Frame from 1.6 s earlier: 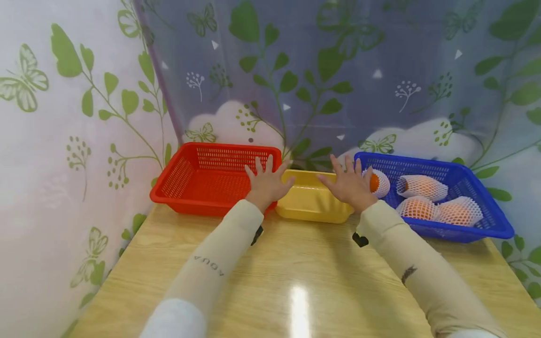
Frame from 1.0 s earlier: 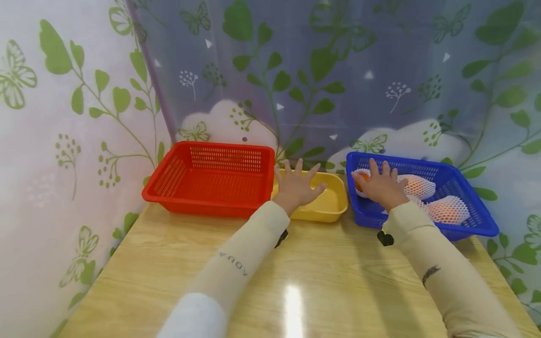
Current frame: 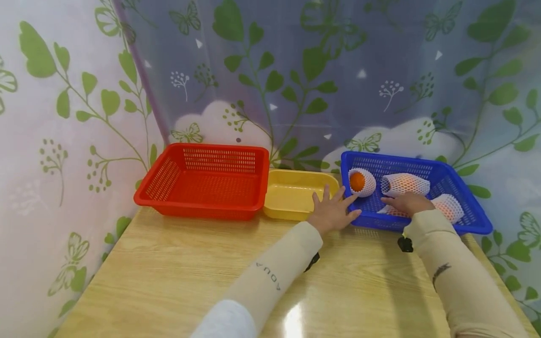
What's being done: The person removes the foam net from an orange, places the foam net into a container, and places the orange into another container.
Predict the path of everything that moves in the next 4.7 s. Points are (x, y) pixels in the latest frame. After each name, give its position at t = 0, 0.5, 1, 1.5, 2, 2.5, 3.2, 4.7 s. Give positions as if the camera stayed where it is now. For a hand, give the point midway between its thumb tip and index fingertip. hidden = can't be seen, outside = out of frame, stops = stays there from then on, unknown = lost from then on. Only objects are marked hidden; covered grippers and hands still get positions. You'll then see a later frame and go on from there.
orange: (401, 210) (401, 210) (400, 205) (401, 192) (390, 189) (359, 199) (320, 219) (303, 260)
white foam net: (396, 210) (396, 210) (394, 205) (395, 194) (386, 189) (355, 201) (318, 221) (303, 261)
right hand: (384, 196) (386, 203) (390, 193) (393, 181) (383, 180) (353, 195) (323, 212) (305, 249)

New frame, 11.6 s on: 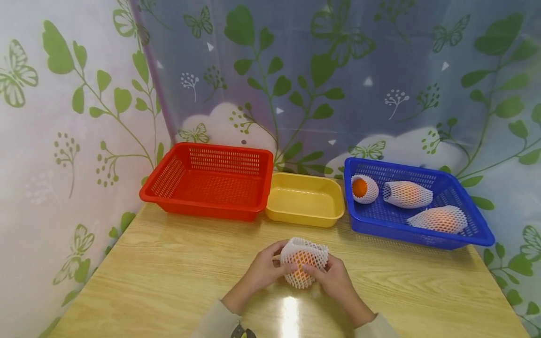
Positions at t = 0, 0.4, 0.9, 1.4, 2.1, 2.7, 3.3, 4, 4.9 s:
white foam net: (303, 261) (303, 259) (303, 258) (302, 257) (301, 257) (305, 253) (306, 249) (305, 243) (315, 229)
right hand: (303, 255) (305, 253) (305, 252) (302, 256) (301, 256) (305, 251) (304, 252) (308, 247) (316, 230)

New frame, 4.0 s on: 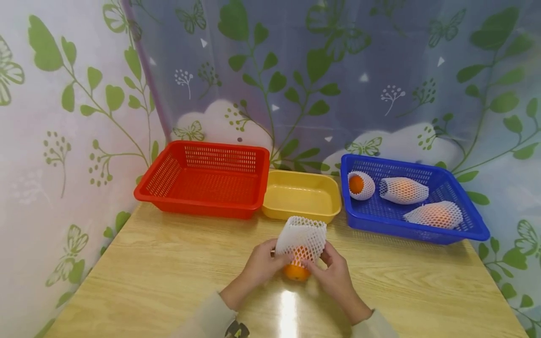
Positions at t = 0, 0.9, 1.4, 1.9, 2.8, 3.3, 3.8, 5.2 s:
orange: (298, 264) (297, 262) (298, 262) (298, 263) (297, 263) (297, 263) (296, 264) (273, 272)
white foam net: (302, 240) (312, 226) (314, 199) (310, 183) (312, 191) (309, 195) (313, 197) (313, 197)
left hand: (291, 247) (298, 252) (298, 252) (298, 253) (297, 252) (297, 252) (296, 254) (277, 261)
right hand: (305, 244) (312, 228) (314, 203) (313, 190) (321, 186) (319, 191) (301, 182) (257, 192)

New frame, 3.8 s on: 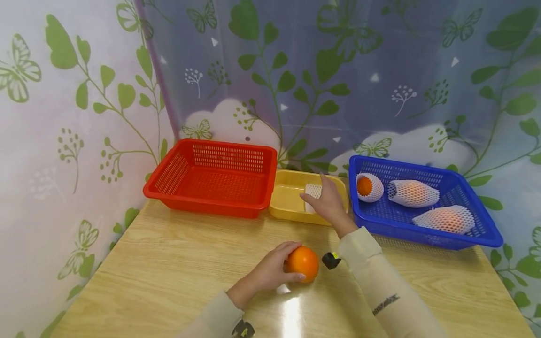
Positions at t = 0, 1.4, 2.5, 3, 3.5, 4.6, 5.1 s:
orange: (303, 265) (279, 272) (226, 181) (203, 177) (193, 183) stops
left hand: (303, 254) (283, 262) (229, 175) (208, 173) (201, 179) stops
right hand: (309, 182) (264, 192) unknown

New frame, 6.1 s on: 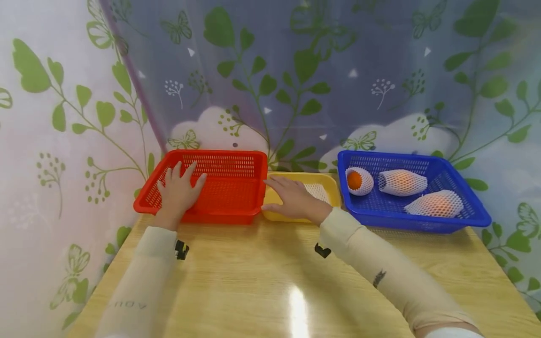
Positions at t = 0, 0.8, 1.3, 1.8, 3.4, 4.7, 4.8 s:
orange in long foam net: (438, 205) (438, 205) (438, 205) (438, 205) (433, 201) (402, 182) (397, 181)
left hand: (204, 169) (262, 175) (296, 182) (329, 191) (356, 206) (352, 204) (352, 205)
right hand: (264, 193) (312, 191) (347, 180) (390, 167) (426, 192) (397, 172) (392, 170)

